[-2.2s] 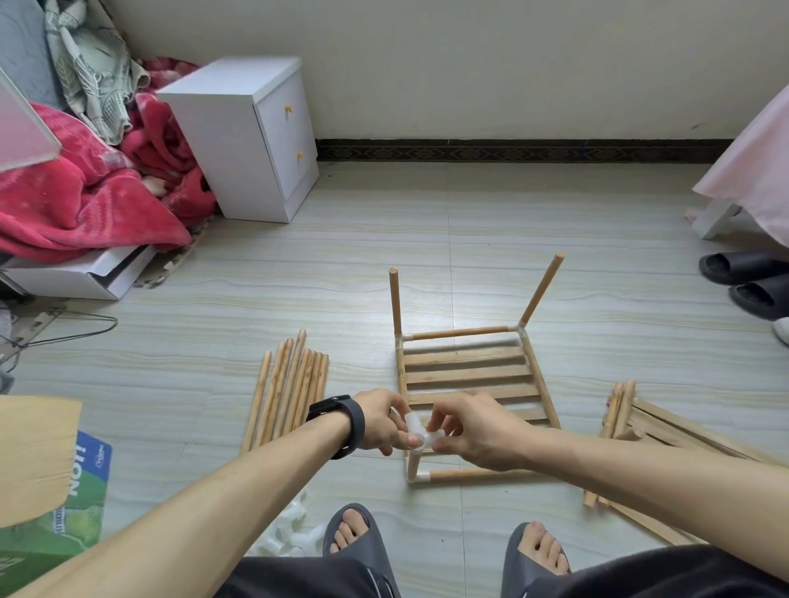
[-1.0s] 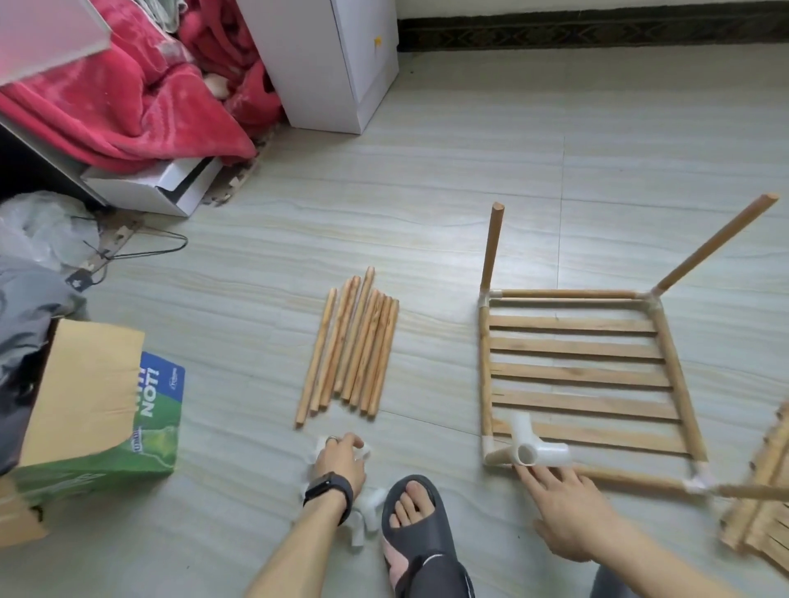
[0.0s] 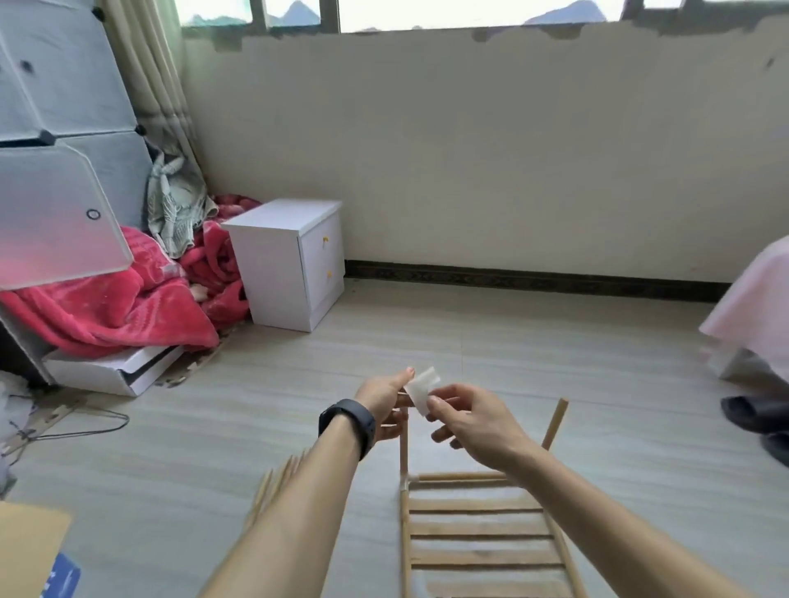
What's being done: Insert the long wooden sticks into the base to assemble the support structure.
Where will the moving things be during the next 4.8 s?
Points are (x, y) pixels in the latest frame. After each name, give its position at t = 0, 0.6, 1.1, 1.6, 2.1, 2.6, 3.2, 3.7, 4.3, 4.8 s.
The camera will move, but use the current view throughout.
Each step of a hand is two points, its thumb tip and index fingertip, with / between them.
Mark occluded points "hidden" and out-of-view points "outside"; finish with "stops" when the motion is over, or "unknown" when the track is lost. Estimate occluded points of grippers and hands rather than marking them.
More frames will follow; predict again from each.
left hand: (413, 368)/(418, 395) (411, 358)/(405, 372) (407, 383)/(408, 382) (399, 389)/(402, 386) (404, 388)/(406, 386) (402, 388)/(409, 388) (404, 390)/(408, 394) (402, 390)/(409, 393) (444, 570)/(416, 594) (351, 479)/(352, 525)
right hand: (428, 397)/(426, 401) (425, 378)/(428, 383) (419, 389)/(420, 395) (403, 394)/(404, 401) (409, 391)/(422, 382) (417, 385)/(419, 388) (417, 388)/(420, 391) (427, 395)/(426, 396) outside outside/(440, 594)

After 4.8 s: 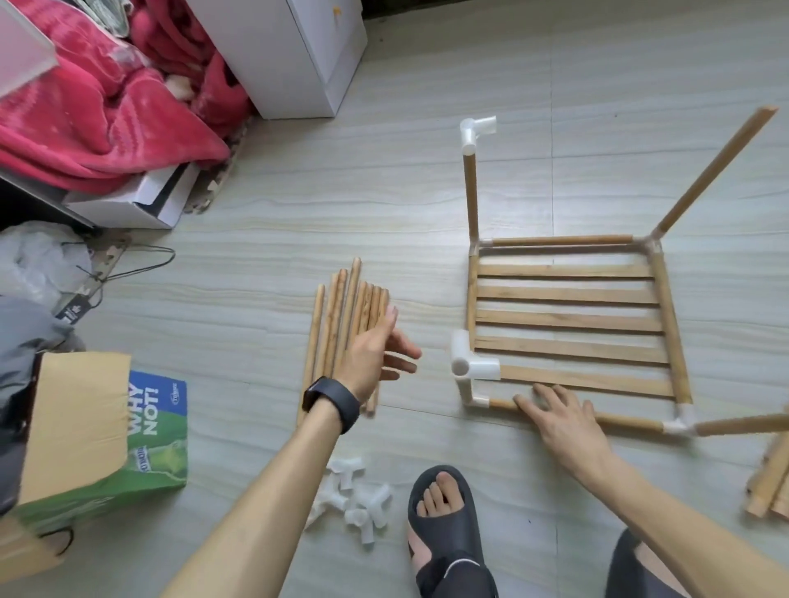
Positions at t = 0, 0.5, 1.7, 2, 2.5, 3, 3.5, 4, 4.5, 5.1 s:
left hand: (398, 307)/(409, 356) (340, 463)/(356, 451) outside outside outside outside outside (603, 285)/(588, 278) (353, 471)/(351, 452) (390, 486)/(375, 491)
right hand: (550, 420)/(520, 394) (552, 433)/(519, 403) outside outside outside outside outside outside (529, 437)/(515, 402) (535, 485)/(507, 430)

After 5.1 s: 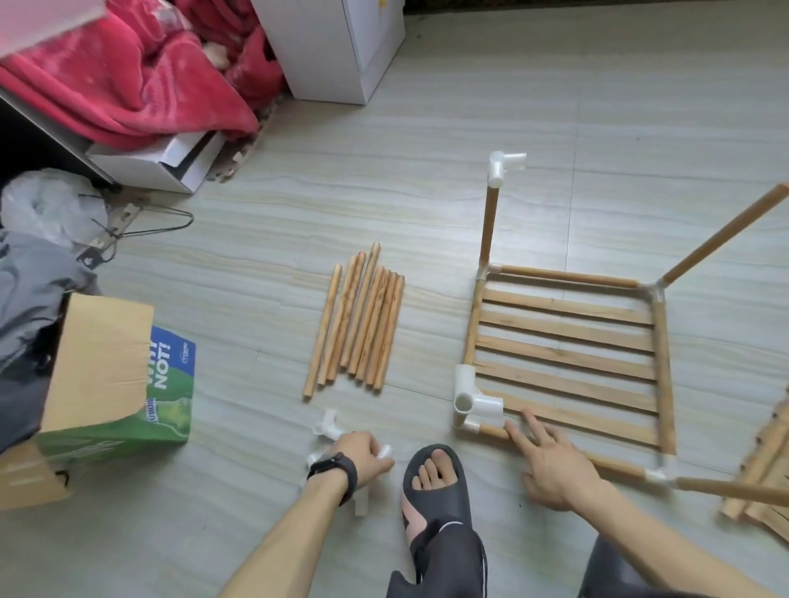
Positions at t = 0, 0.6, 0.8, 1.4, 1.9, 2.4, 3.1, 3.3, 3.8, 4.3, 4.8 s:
white plastic corner connector: (503, 166) (503, 166) (503, 166) (503, 166) (515, 170) (512, 171) (514, 171) (511, 175) (511, 174) (517, 170) (517, 151)
white plastic corner connector: (382, 454) (591, 229) (763, 238) outside outside outside (785, 198) (784, 201) (776, 194) (768, 191) outside
left hand: (393, 458)/(378, 461) (603, 171)/(577, 216) (776, 159)/(728, 218) outside/(770, 264) (507, 184)/(497, 144) (506, 181)/(503, 151) (502, 159)/(506, 164) (494, 163)/(513, 172) (509, 162)/(514, 194) (513, 139)/(503, 181) (488, 340)/(483, 345)
right hand: (530, 470)/(508, 418) (663, 246)/(653, 210) outside outside outside outside outside/(788, 195) outside/(763, 197) outside/(747, 205) outside/(744, 208) outside

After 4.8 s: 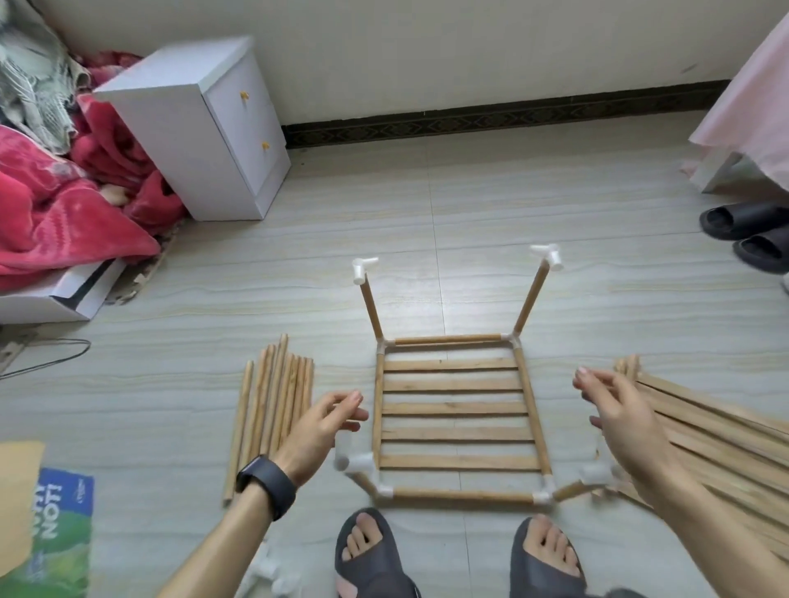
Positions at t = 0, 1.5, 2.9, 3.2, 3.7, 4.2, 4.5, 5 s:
white plastic corner connector: (350, 459) (368, 409) hidden (345, 398) (356, 405) (366, 411) (362, 414) (359, 421)
white plastic corner connector: (600, 471) (587, 412) (587, 427) stops
long wooden stick: (238, 432) (238, 432) (237, 421) (245, 327) (514, 366) (511, 427) (504, 434) (491, 420)
left hand: (357, 392)/(364, 399) (369, 393)/(373, 393) (232, 477)/(228, 479) (236, 390)/(235, 388) (393, 365)/(397, 351) (353, 377)/(362, 394) (348, 379)/(360, 389) (345, 383)/(353, 390)
right hand: (580, 373)/(572, 373) (572, 384)/(582, 426) (306, 419)/(316, 408) (295, 401)/(317, 368) (495, 354)/(488, 371) (490, 421)/(478, 430) (488, 426)/(473, 435) (472, 417)/(461, 425)

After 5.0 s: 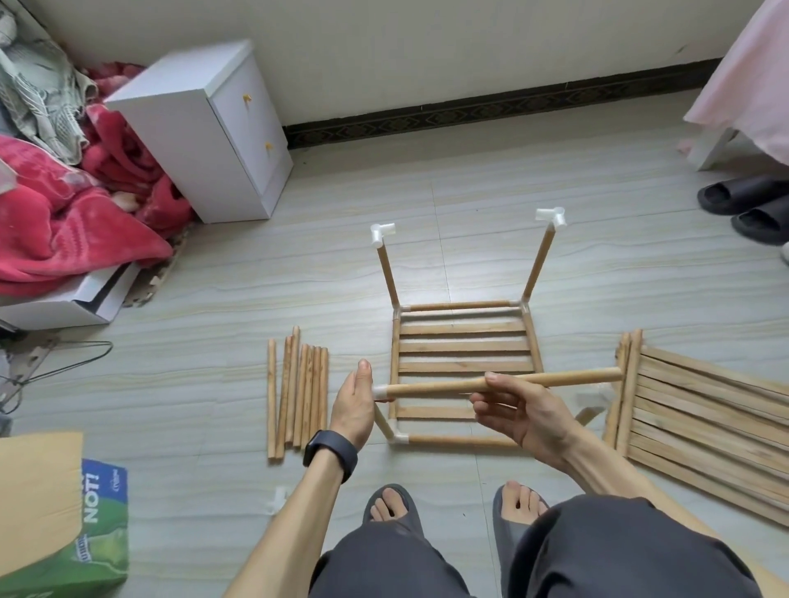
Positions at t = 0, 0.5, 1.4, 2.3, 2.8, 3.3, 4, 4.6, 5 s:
slatted wooden rack frame: (466, 367) (466, 367) (463, 360) (462, 366) (461, 365) (463, 366) (462, 368) (460, 366) (478, 341)
white plastic corner connector: (380, 393) (374, 403) (383, 389) (383, 389) (383, 389) (383, 389) (389, 399) (398, 409) (393, 176)
white plastic corner connector: (597, 397) (597, 397) (590, 379) (605, 379) (585, 384) (586, 378) (599, 410) (596, 395) (566, 357)
long wooden stick: (503, 383) (489, 393) (474, 377) (480, 388) (470, 394) (478, 386) (480, 411) (477, 402) (465, 332)
left hand: (363, 359)/(370, 369) (367, 375)/(374, 390) (568, 356)/(556, 361) (566, 376)/(554, 378) (573, 382)/(557, 381) (388, 337)/(387, 338) (373, 381)/(381, 376) (370, 382)/(379, 375) (380, 310)/(353, 305)
right hand: (485, 381)/(475, 390) (483, 399)/(477, 412) (607, 346)/(579, 383) (612, 345)/(591, 386) (596, 352)/(571, 387) (597, 348)/(575, 385) (589, 394)/(572, 415) (587, 379)/(576, 415) (569, 340)/(545, 362)

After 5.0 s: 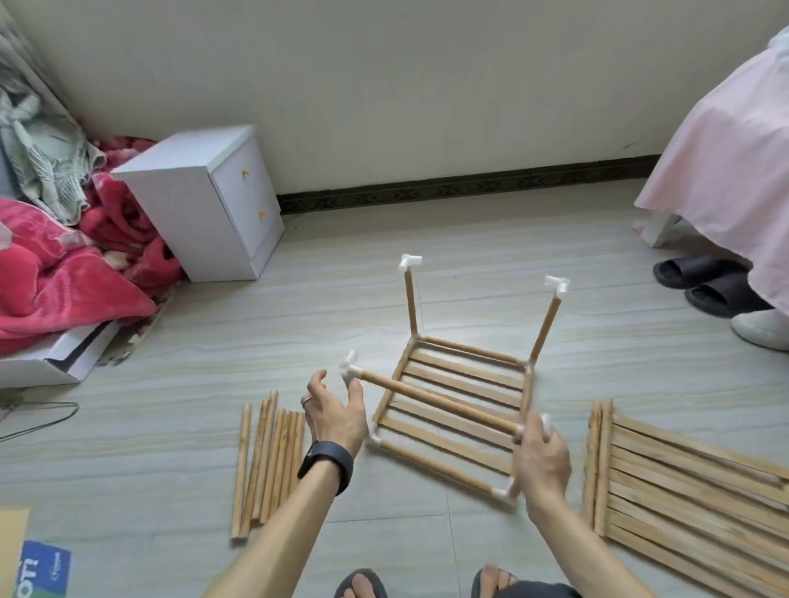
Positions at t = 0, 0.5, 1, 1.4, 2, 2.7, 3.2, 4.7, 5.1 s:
slatted wooden rack frame: (454, 407) (454, 408) (426, 400) (403, 401) (397, 403) (437, 406) (436, 412) stops
white plastic corner connector: (409, 261) (409, 261) (409, 261) (409, 261) (508, 364) (549, 408) (565, 403) stops
white plastic corner connector: (533, 429) (466, 375) (404, 325) (359, 288) stops
white plastic corner connector: (557, 285) (557, 285) (520, 406) (376, 453) (328, 419) (351, 412) (360, 435) (343, 441) hidden
long wooden stick: (438, 401) (376, 364) (343, 322) (428, 280) stops
long wooden stick: (240, 471) (240, 471) (240, 471) (240, 471) (240, 471) (240, 471) (240, 471) (361, 359) (510, 440)
left hand: (354, 378)/(328, 372) (428, 430)/(418, 413) (332, 388)/(331, 372) (402, 431)/(386, 424) (329, 409)/(336, 423) (338, 387)/(351, 421) (350, 407)/(369, 435) (284, 420)/(289, 404) (362, 404)/(352, 413)
right hand: (534, 412)/(513, 433) (557, 384)/(577, 354) (530, 406)/(542, 415) (412, 441)/(411, 462) (503, 355)/(504, 370) (547, 401)/(547, 422) (561, 389)/(572, 402) (345, 370)/(353, 382) (497, 424)/(496, 438)

